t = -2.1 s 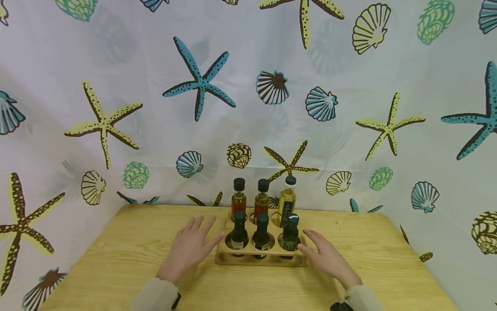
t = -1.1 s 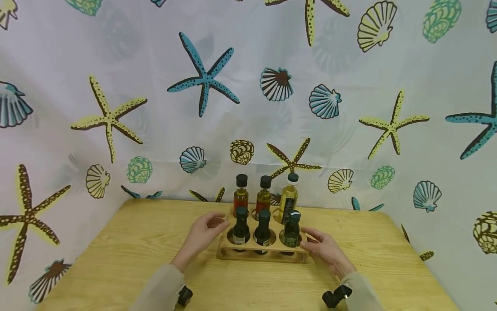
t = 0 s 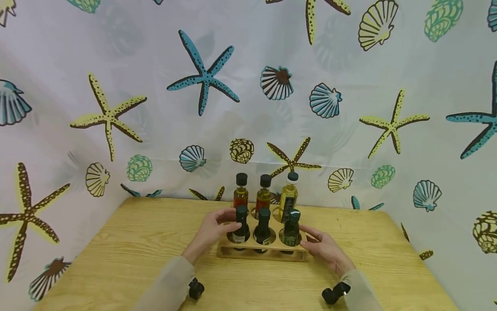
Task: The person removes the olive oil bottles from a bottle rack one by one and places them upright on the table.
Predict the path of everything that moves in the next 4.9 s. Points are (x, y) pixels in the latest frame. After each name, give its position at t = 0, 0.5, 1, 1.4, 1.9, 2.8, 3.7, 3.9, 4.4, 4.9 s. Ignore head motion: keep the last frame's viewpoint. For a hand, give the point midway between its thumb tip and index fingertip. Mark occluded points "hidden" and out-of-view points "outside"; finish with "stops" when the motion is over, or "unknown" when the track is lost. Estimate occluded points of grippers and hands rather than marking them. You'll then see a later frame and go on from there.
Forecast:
small dark green olive oil bottle: (241, 225) (240, 225) (240, 225) (240, 225) (241, 225) (240, 225) (238, 218) (238, 217) (234, 212) (225, 211)
left hand: (228, 210) (230, 214) (232, 215) (233, 214) (234, 213) (233, 213) (231, 203) (232, 202) (226, 197) (218, 197)

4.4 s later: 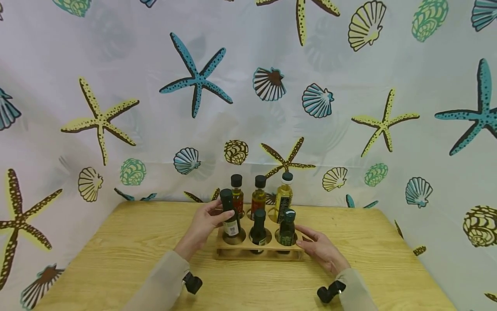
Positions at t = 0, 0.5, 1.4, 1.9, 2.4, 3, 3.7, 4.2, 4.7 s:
small dark green olive oil bottle: (229, 213) (220, 213) (205, 210) (201, 209) (198, 205) (198, 203) stops
left hand: (221, 199) (213, 199) (200, 196) (196, 195) stops

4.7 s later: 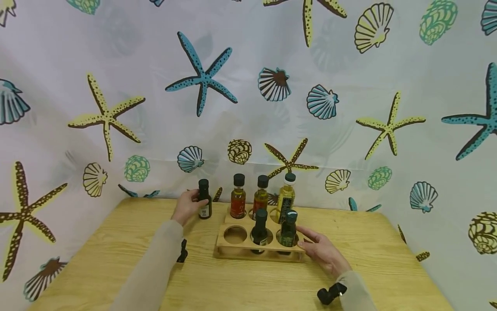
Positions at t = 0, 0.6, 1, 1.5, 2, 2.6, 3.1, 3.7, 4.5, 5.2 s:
left hand: (197, 191) (193, 186) (196, 189) (209, 195) (222, 205) (238, 213) (246, 215) (249, 216) stops

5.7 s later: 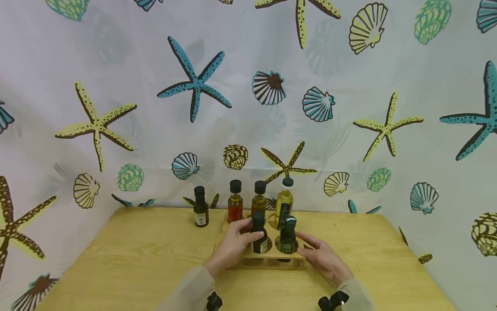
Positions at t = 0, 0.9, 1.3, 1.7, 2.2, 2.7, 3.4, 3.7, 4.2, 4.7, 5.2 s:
small dark green olive oil bottle: (259, 232) (242, 222) (228, 219) (217, 215) (210, 214) (204, 214) (195, 217) (190, 215) (184, 211) (180, 207) (178, 207)
left hand: (250, 218) (233, 207) (219, 204) (210, 200) (203, 198) (198, 199) (188, 201) (184, 200) (178, 196) (174, 193) (172, 193)

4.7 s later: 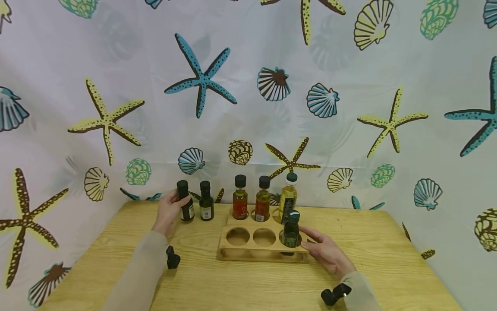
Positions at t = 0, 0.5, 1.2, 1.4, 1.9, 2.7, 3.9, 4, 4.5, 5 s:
left hand: (180, 188) (178, 188) (177, 190) (178, 190) (177, 190) (177, 193) (173, 195) (174, 194) (181, 195) (191, 196)

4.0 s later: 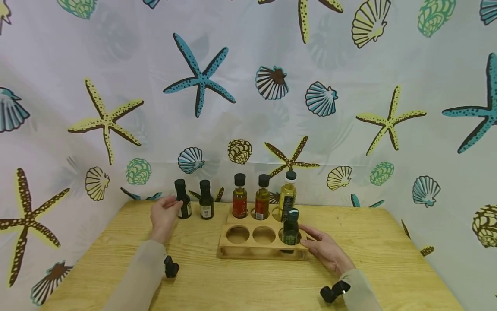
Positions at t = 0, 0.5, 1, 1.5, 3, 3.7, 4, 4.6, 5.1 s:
left hand: (174, 194) (181, 194) (191, 195) (205, 202) (240, 211) (256, 214) (258, 214) (265, 216) (271, 216)

